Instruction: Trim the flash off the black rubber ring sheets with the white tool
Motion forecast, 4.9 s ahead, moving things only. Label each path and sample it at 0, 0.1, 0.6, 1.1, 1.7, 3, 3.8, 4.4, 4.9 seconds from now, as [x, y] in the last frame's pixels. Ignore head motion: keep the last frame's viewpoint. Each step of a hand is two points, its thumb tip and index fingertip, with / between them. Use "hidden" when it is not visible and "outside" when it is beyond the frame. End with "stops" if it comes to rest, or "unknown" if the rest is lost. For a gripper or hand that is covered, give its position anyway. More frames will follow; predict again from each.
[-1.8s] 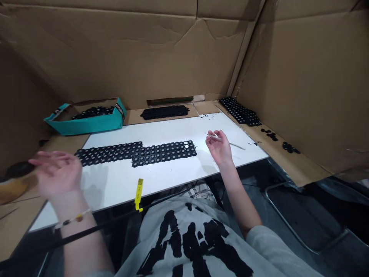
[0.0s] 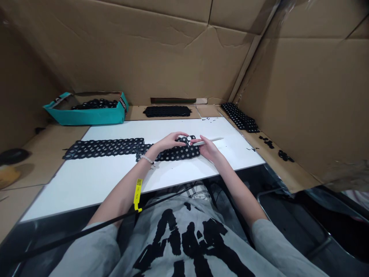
white pen-like trimming tool: [207, 142] [207, 142] [207, 143] [210, 142] [214, 145] [200, 145] [201, 139] [199, 143] [197, 143]
left hand: [186, 144]/[189, 137] [186, 146]/[189, 137] [187, 148]/[192, 138] [185, 149]/[183, 146] [186, 149]/[185, 146] [182, 145]/[181, 147] [183, 151]/[183, 145] stops
right hand: [200, 135]/[191, 142] [199, 135]/[191, 144] [198, 139]/[193, 144] [203, 137]/[197, 143] [200, 140]/[196, 138] [188, 145]/[187, 145] [190, 144]/[189, 145] [189, 146]/[188, 147] [188, 147]/[187, 148]

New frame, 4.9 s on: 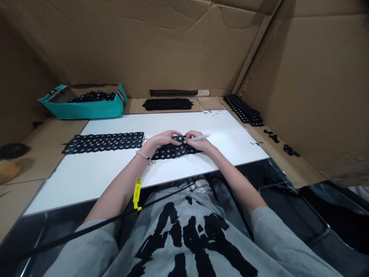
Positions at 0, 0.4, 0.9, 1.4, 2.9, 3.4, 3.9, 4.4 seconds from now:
left hand: [181, 145]/[183, 138] [179, 141]/[177, 141] [179, 142]/[180, 142] [180, 145]/[180, 142] [176, 143]/[173, 142] [177, 146]/[173, 144] [177, 145]/[177, 139] [170, 144]/[169, 143]

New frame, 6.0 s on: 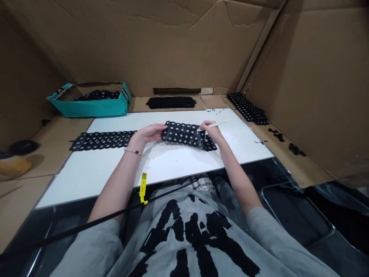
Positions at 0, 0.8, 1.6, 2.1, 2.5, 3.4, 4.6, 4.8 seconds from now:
white pen-like trimming tool: [212, 125] [214, 124] [215, 125] [216, 124] [215, 124] [187, 136] [181, 138] [181, 138]
left hand: [169, 130]/[169, 128] [171, 136]/[174, 131] [173, 130]/[167, 129] [179, 131]/[177, 130] [171, 143]/[166, 141] [171, 142]/[160, 145] [169, 142]/[160, 143] [169, 144]/[159, 146]
right hand: [201, 127]/[201, 130] [203, 126]/[203, 129] [203, 127]/[202, 129] [204, 127]/[202, 129] [204, 126]/[204, 128] [173, 139]/[173, 142] stops

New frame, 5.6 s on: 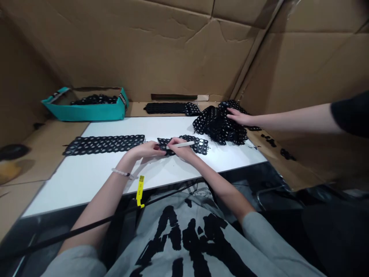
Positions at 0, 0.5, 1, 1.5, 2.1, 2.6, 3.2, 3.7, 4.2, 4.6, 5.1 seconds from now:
white pen-like trimming tool: [182, 145] [184, 143] [184, 143] [181, 146] [181, 153] [183, 155] [182, 154] [182, 156] [175, 162] [184, 159] [183, 159]
black rubber ring sheet: [184, 142] [185, 144] [185, 144] [184, 144] [183, 147] [181, 149] [177, 150] stops
left hand: [167, 154]/[158, 154] [167, 150]/[158, 153] [166, 149]/[157, 152] [165, 149]/[156, 152] [165, 149]/[158, 155] [165, 159]/[159, 162] [156, 160]/[154, 161] [160, 163]/[157, 159] [160, 164]/[155, 162] [161, 161]/[156, 158] [163, 163]/[158, 155]
right hand: [170, 146]/[169, 148] [171, 146]/[171, 147] [170, 146]/[171, 147] [169, 147]/[169, 149] [166, 153]/[168, 156] [168, 154]/[169, 157] [165, 154]/[166, 157] [165, 158]/[166, 161] [163, 160]/[164, 164] [170, 158]/[170, 162] [168, 158]/[170, 162]

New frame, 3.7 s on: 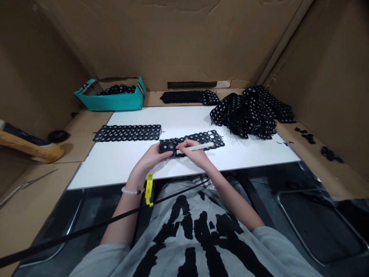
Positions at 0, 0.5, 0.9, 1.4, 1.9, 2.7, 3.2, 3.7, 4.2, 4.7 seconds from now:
white pen-like trimming tool: [197, 147] [190, 153] [200, 150] [198, 150] [198, 149] [198, 148] [201, 129] [200, 115] [198, 119] [198, 118]
black rubber ring sheet: [192, 142] [192, 142] [192, 141] [193, 141] [193, 141] [191, 140] [188, 145] [194, 129] [190, 132] [190, 133]
left hand: [175, 153]/[172, 148] [175, 153]/[170, 152] [175, 151]/[171, 147] [177, 153]/[173, 144] [176, 152]/[171, 144] [176, 151]/[170, 143] [174, 147]/[169, 141] [175, 125]/[172, 125] [179, 128]/[176, 130] [179, 132]/[176, 131]
right hand: [180, 148]/[180, 151] [178, 150]/[179, 153] [184, 149]/[184, 152] [183, 148]/[185, 152] [182, 148]/[184, 152] [182, 147]/[183, 151] [183, 137]/[185, 140] [187, 118]/[189, 121] [184, 121]/[187, 124] [185, 120]/[187, 124]

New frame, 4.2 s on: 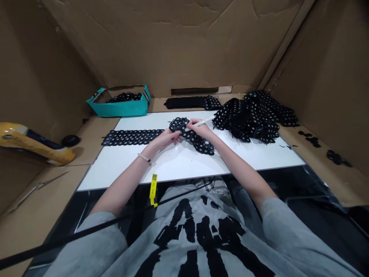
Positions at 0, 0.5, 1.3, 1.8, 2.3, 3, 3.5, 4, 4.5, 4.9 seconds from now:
white pen-like trimming tool: [200, 123] [201, 123] [200, 124] [199, 127] [195, 129] [200, 124] [195, 130] [199, 125] [198, 125] [196, 129]

